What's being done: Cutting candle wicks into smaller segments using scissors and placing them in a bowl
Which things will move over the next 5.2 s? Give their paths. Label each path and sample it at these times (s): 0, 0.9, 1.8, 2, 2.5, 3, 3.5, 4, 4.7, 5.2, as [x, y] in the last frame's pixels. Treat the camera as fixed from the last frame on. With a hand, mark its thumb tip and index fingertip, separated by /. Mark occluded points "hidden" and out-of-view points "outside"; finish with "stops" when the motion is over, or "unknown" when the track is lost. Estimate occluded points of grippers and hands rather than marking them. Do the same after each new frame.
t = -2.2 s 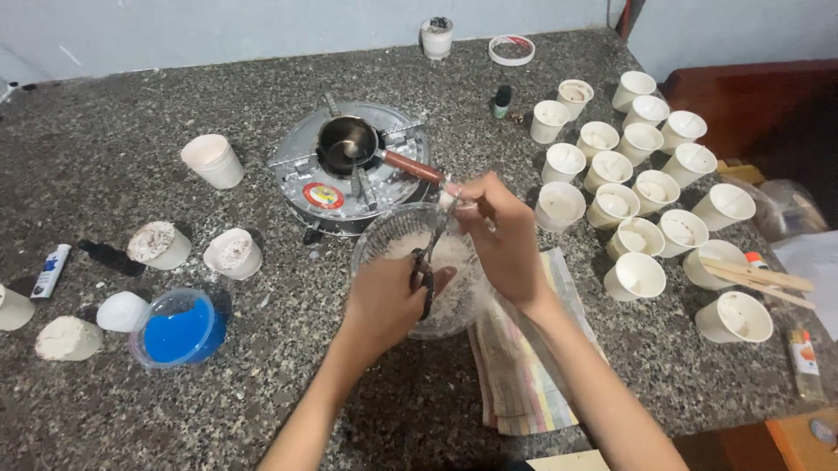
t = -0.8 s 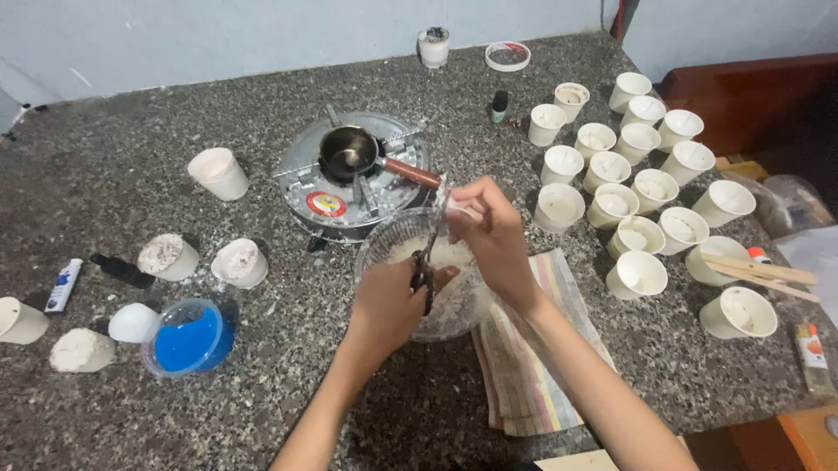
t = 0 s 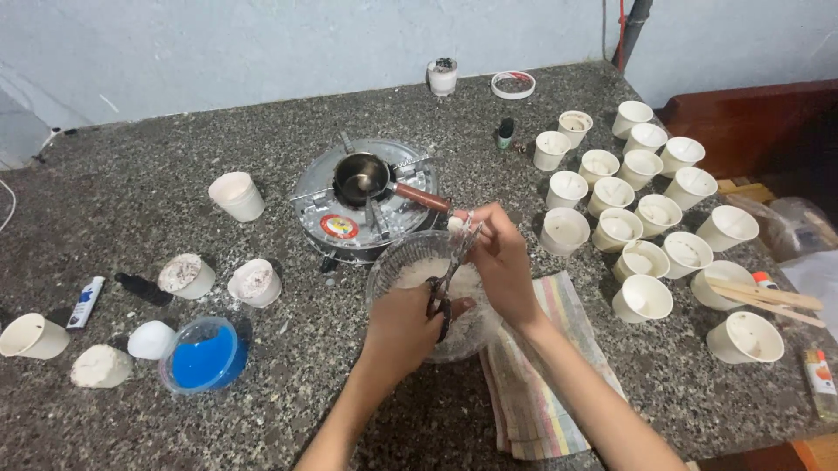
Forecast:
black-handled scissors: [445, 279] [427, 264] [434, 269] [434, 268] [438, 274] [440, 273] [441, 276] stops
left hand: [438, 307]/[423, 310] [445, 285]/[411, 287] [427, 305]/[405, 281] [426, 303]/[407, 284] [430, 304]/[415, 289] [440, 309]/[419, 294] [434, 306]/[420, 284] [436, 301]/[421, 306] [434, 306]/[421, 304] [434, 311]/[419, 314]
right hand: [462, 232]/[461, 224] [465, 226]/[465, 214] [476, 222]/[458, 238] [478, 219]/[460, 231] [488, 220]/[478, 221] [477, 227]/[462, 232] [476, 230]/[460, 237] [478, 226]/[464, 235] stops

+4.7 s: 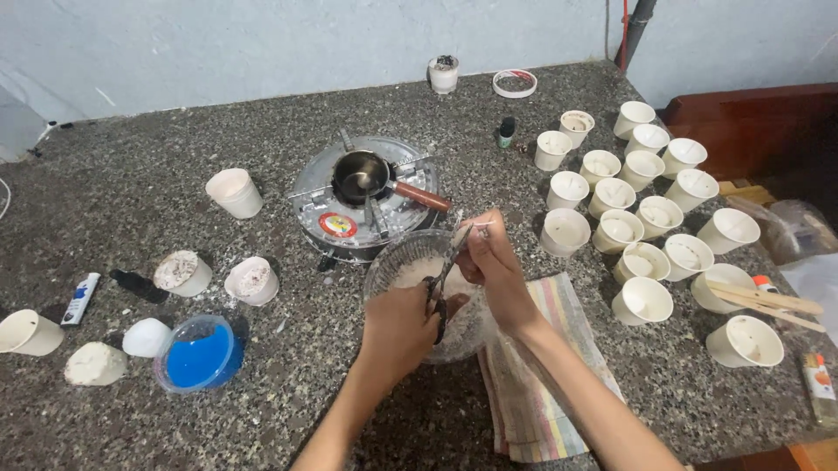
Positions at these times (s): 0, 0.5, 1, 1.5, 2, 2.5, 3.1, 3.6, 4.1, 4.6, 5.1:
right hand: [478, 231]/[465, 238] [479, 228]/[470, 234] [464, 237]/[460, 244] [475, 235]/[473, 237] [480, 232]/[474, 234] [470, 237]/[466, 240] [473, 233]/[475, 238] [477, 233]/[473, 242] [488, 223]/[491, 224] [470, 230]/[470, 233] [457, 247]/[466, 242]

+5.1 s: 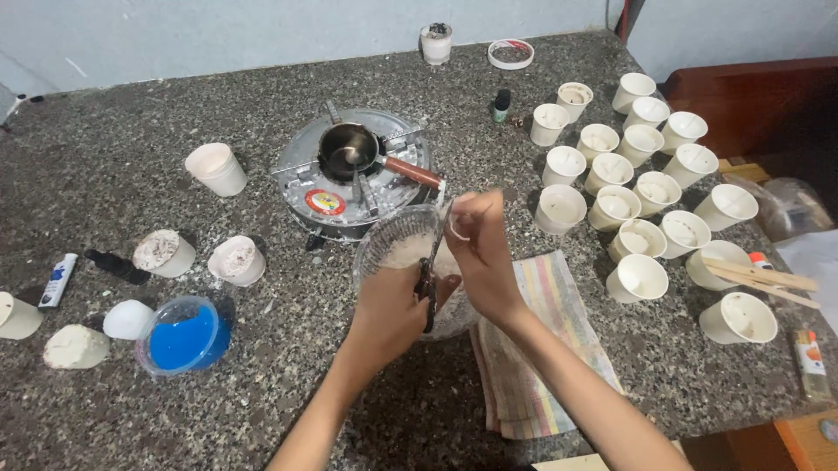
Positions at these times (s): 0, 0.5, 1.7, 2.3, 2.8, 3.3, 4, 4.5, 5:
black-handled scissors: [431, 260] [431, 259] [431, 257] [428, 260] [427, 257] [427, 259] [426, 256] [422, 252] [411, 249]
small white candle piece with wick: [454, 215] [466, 201] [459, 212] [469, 204] [459, 204] [457, 210] [456, 208] [460, 206] [466, 200]
left hand: [431, 293]/[423, 288] [420, 288]/[411, 289] [422, 289]/[408, 265] [422, 289]/[410, 284] [421, 289]/[408, 289] [424, 292]/[413, 294] [422, 290]/[411, 294] [414, 288]/[404, 284] [412, 278]/[400, 263]
right hand: [448, 222]/[458, 217] [474, 198]/[478, 188] [466, 214]/[462, 206] [471, 197]/[476, 206] [464, 204]/[469, 204] [461, 211]/[465, 210] [458, 209]/[462, 214] [462, 208]/[465, 204] [472, 201]/[462, 198]

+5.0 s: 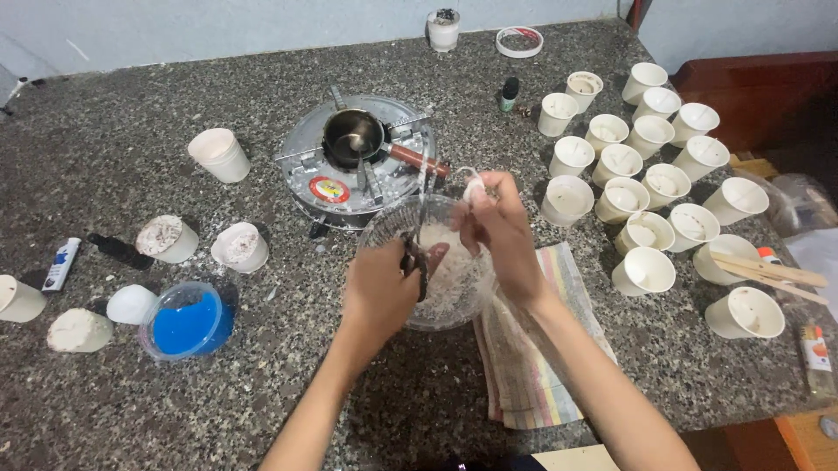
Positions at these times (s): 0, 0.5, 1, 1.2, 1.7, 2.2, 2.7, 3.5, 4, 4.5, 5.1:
black-handled scissors: [416, 238] [436, 244] [432, 243] [431, 242] [425, 238] [436, 246] stops
small white candle piece with wick: [474, 188] [466, 192] [468, 196] [463, 197] [460, 194] [463, 197] stops
left hand: [416, 268]/[404, 252] [431, 277]/[416, 275] [453, 259]/[439, 292] [439, 262]/[431, 289] [426, 267]/[411, 271] [437, 275]/[423, 276] [427, 280]/[414, 275] [430, 277]/[416, 278] [429, 277]/[418, 280] [430, 276]/[419, 274] [428, 279]/[416, 281]
right hand: [480, 190]/[470, 187] [473, 194]/[475, 193] [479, 196]/[477, 191] [464, 197]/[470, 193] [457, 199]/[465, 185] [475, 194]/[471, 200] [477, 192]/[477, 199] [465, 199]/[462, 209] [476, 195]/[477, 201] [469, 197]/[474, 206] [466, 198]/[470, 208]

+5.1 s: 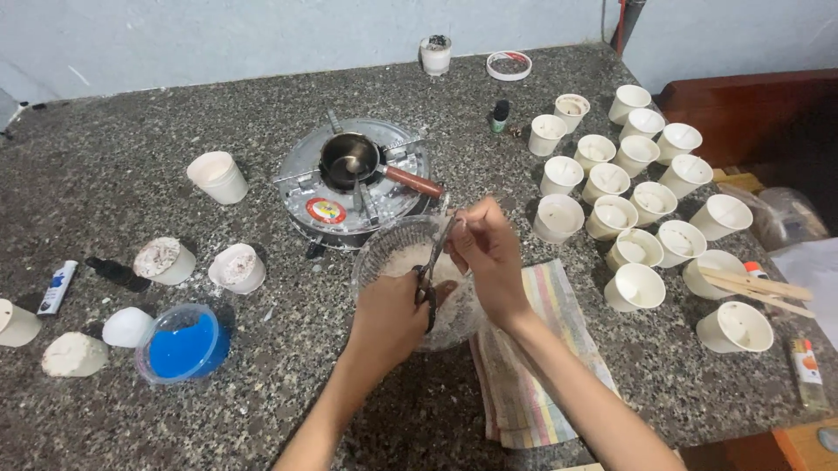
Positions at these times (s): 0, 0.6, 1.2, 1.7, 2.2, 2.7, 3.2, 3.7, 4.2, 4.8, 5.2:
black-handled scissors: [429, 267] [432, 267] [375, 266] [385, 337] [370, 354] [337, 385] [356, 307] [411, 246] [426, 254] [431, 262] [433, 260]
small white candle piece with wick: [458, 221] [472, 214] [455, 216] [441, 230] [433, 244] [435, 238] [439, 230] [463, 209] [460, 213] [467, 214] [473, 212]
left hand: [424, 297]/[412, 300] [427, 295]/[416, 302] [392, 302]/[390, 338] [357, 357]/[387, 405] [335, 378]/[369, 435] [303, 408]/outside [357, 346]/[393, 366] [414, 288]/[396, 289] [419, 299]/[405, 295] [424, 296]/[412, 299] [426, 303]/[413, 304]
right hand: [460, 219]/[463, 229] [475, 210]/[471, 212] [464, 211]/[461, 213] [446, 225]/[444, 229] [436, 238]/[435, 244] [439, 232]/[437, 237] [448, 225]/[426, 217] [474, 201]/[469, 209] [464, 218]/[466, 212] [471, 215]/[472, 208] [479, 213]/[474, 214]

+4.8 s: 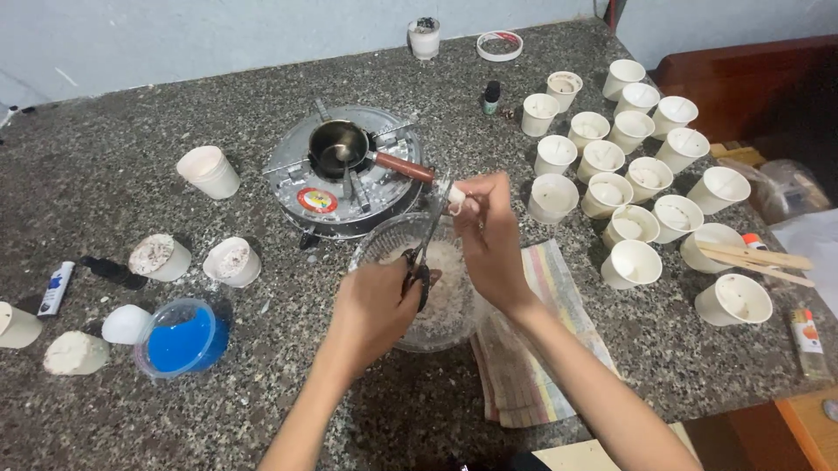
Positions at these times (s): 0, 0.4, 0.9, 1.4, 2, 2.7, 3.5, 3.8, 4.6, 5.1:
left hand: [416, 283]/[405, 286] [419, 290]/[406, 291] [422, 284]/[406, 300] [424, 282]/[413, 297] [421, 282]/[413, 298] [424, 288]/[410, 303] [427, 282]/[410, 301] [426, 283]/[411, 301] [427, 282]/[416, 297] [435, 294]/[412, 296]
right hand: [458, 198]/[459, 191] [465, 195]/[461, 197] [466, 194]/[463, 200] [466, 194]/[467, 194] [456, 198]/[458, 196] [452, 203]/[456, 199] [462, 197]/[461, 196] [467, 192]/[467, 187] [467, 194]/[465, 195] [479, 186]/[474, 188]

